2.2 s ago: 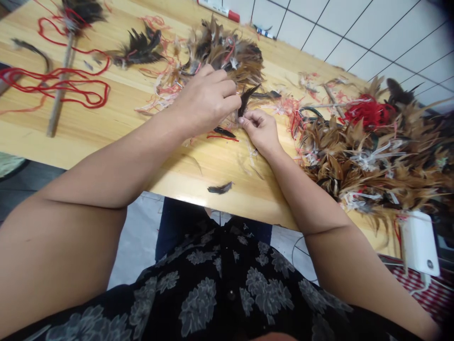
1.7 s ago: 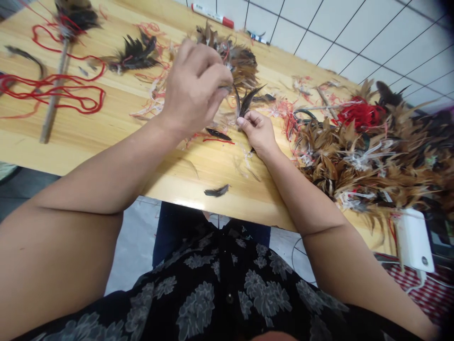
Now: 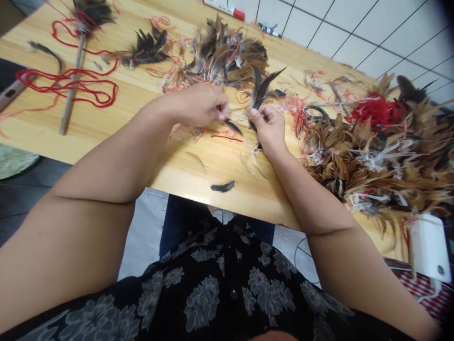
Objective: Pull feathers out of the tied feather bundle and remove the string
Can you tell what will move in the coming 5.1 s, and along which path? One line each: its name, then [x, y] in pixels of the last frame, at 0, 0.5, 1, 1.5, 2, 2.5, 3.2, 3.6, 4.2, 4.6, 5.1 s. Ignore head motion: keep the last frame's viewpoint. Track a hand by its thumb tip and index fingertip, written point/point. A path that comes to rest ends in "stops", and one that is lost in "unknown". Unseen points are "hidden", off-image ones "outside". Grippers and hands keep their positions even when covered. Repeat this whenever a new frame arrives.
bunch of dark feathers: [259, 91] [256, 92] [251, 96] [253, 98] [261, 93] [258, 95] [256, 98] [250, 99] [251, 98] [238, 88] [244, 95]
black feather: [232, 125] [238, 79] [241, 86] [242, 94] [233, 84] [228, 85] [239, 90] [243, 92] [240, 103] [228, 86] [234, 94]
left hand: [223, 122]/[218, 120] [253, 106]/[232, 99] [248, 111]/[236, 98] [244, 115]/[240, 106] [239, 106]/[236, 100] [244, 111]/[239, 101] [248, 115]/[239, 102] [247, 119]/[237, 110] unknown
right hand: [245, 102]/[253, 121] [240, 103]/[252, 122] [231, 109]/[247, 125] [232, 110]/[250, 124] [242, 106]/[256, 122] [236, 104]/[255, 122] [235, 106]/[252, 123] [233, 113]/[251, 125] [237, 121]/[240, 127] [239, 108]/[241, 112] [234, 110]/[251, 125]

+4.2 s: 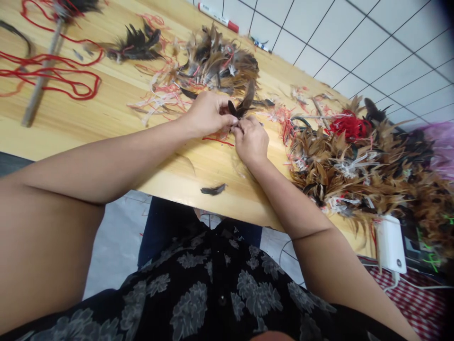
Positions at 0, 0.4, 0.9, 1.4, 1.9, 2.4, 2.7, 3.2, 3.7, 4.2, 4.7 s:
bunch of dark feathers: [243, 104] [231, 94] [237, 101] [251, 95] [282, 89] [271, 89] [267, 90] [253, 95] [249, 99] [253, 98] [258, 99]
black feather: [233, 109] [222, 92] [227, 99] hidden hidden hidden hidden hidden hidden hidden hidden
slender dark feather: hidden hidden hidden [243, 134] [252, 143] [248, 140] [236, 94] [242, 88] [245, 96] hidden hidden
right hand: [229, 126]/[231, 131] [231, 114]/[233, 117] [227, 115]/[242, 131] [231, 108]/[246, 122] [263, 102]/[270, 110] [251, 94]/[261, 115] [251, 94]/[258, 116] [235, 105]/[249, 122] [227, 109]/[245, 126] [231, 102]/[247, 122] [234, 101]/[247, 122]

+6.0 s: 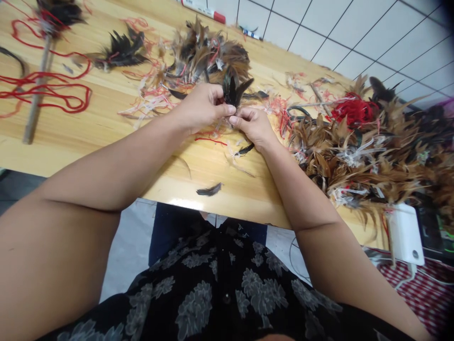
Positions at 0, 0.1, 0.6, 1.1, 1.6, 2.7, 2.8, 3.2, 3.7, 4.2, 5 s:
bunch of dark feathers: [233, 92] [234, 91] [251, 86] [252, 85] [250, 86] [241, 96] [240, 94] [234, 93] [284, 82] [280, 79] [257, 84]
curved black feather: [178, 94] [178, 94] [185, 97] [196, 75] [185, 53] [237, 87] [235, 80] [232, 84] hidden hidden hidden
short dark feather: [248, 117] [248, 117] [248, 117] [248, 117] [248, 117] [248, 117] [248, 117] [248, 117] [248, 117] [253, 116] [254, 91]
left hand: [244, 113]/[232, 110] [241, 111]/[231, 107] [164, 92]/[173, 88] [177, 79]/[179, 75] [172, 70]/[173, 67] [233, 104]/[226, 101] [236, 106]/[228, 103] [244, 116]/[229, 110] [234, 115]/[235, 114] [244, 120]/[247, 119] [243, 106]/[240, 107]
right hand: [214, 115]/[236, 124] [215, 113]/[235, 124] [232, 95]/[244, 115] [236, 92]/[245, 116] [233, 96]/[243, 117] [217, 108]/[237, 123] [218, 107]/[237, 122] [214, 111]/[235, 124] [266, 87]/[258, 106] [260, 82]/[254, 102] [238, 97]/[252, 114]

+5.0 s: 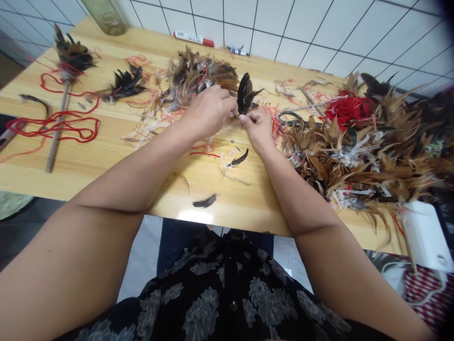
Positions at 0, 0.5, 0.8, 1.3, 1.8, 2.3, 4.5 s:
bunch of dark feathers: [245, 96] [250, 92] [265, 87] [262, 87] [251, 92] [246, 96] [233, 93]
small curved black feather: [240, 158] [240, 158] [240, 158] [245, 141] [232, 104] [234, 100] hidden
left hand: [233, 118]/[229, 119] [228, 103]/[236, 103] [229, 157]/[228, 157] [236, 145]/[235, 145] [234, 113]/[226, 103] [235, 113]/[227, 104] [241, 116]/[229, 112]
right hand: [228, 110]/[244, 123] [232, 105]/[246, 121] [247, 95]/[250, 114] [244, 101]/[249, 116] [234, 103]/[244, 121] [225, 105]/[241, 125] [216, 116]/[231, 127]

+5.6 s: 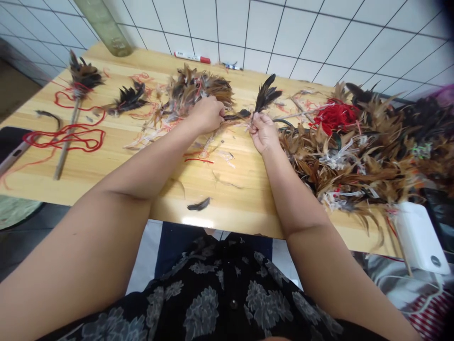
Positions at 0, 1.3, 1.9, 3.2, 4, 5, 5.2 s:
bunch of dark feathers: [265, 96] [226, 103] [238, 99] [229, 107] [222, 109] [231, 106] [229, 108]
long dark feather: [238, 116] [227, 92] [246, 87] [233, 97] [223, 102] [236, 96] [233, 98]
small gray-black feather: [199, 206] [199, 206] [199, 206] hidden [208, 113] [223, 119] hidden
left hand: [219, 117]/[223, 119] [225, 130]/[215, 126] [204, 122]/[197, 122] unknown
right hand: [246, 107]/[252, 117] [208, 130]/[223, 140] [228, 121]/[232, 132] [224, 130]/[232, 139] [220, 136]/[227, 140] [223, 129]/[232, 137] [222, 134]/[228, 139]

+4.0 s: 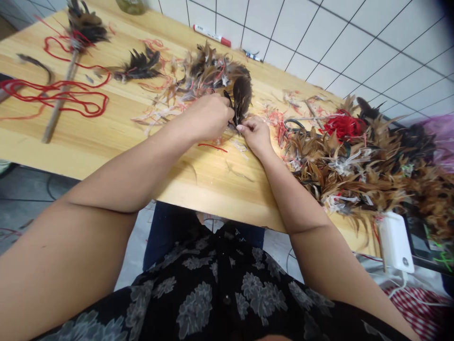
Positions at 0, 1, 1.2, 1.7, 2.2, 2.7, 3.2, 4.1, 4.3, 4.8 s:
bunch of dark feathers: [240, 99] [253, 97] [250, 99] [250, 101] [246, 92] [247, 93] [243, 90] [252, 92] [255, 91] [257, 90]
long dark feather: [243, 92] [261, 88] [257, 90] [256, 95] [251, 81] [252, 82] [249, 79] [258, 77] [262, 78] [266, 75]
small gray-black feather: [228, 99] [243, 110] hidden hidden hidden hidden hidden hidden hidden hidden
left hand: [223, 120]/[225, 122] [237, 120]/[235, 118] [241, 124]/[237, 121] [239, 126]/[236, 123] [240, 119]/[234, 118] [256, 117]/[237, 118] [256, 114]/[238, 117] [240, 107]/[236, 102] [202, 63]/[202, 58] [154, 108]/[156, 111]
right hand: [232, 126]/[239, 131] [238, 120]/[246, 130] [235, 125]/[242, 131] [236, 124]/[237, 132] [234, 124]/[238, 131] [235, 123]/[237, 132] [229, 118]/[234, 133] [234, 120]/[246, 128] [236, 117]/[249, 126] [238, 106]/[248, 125]

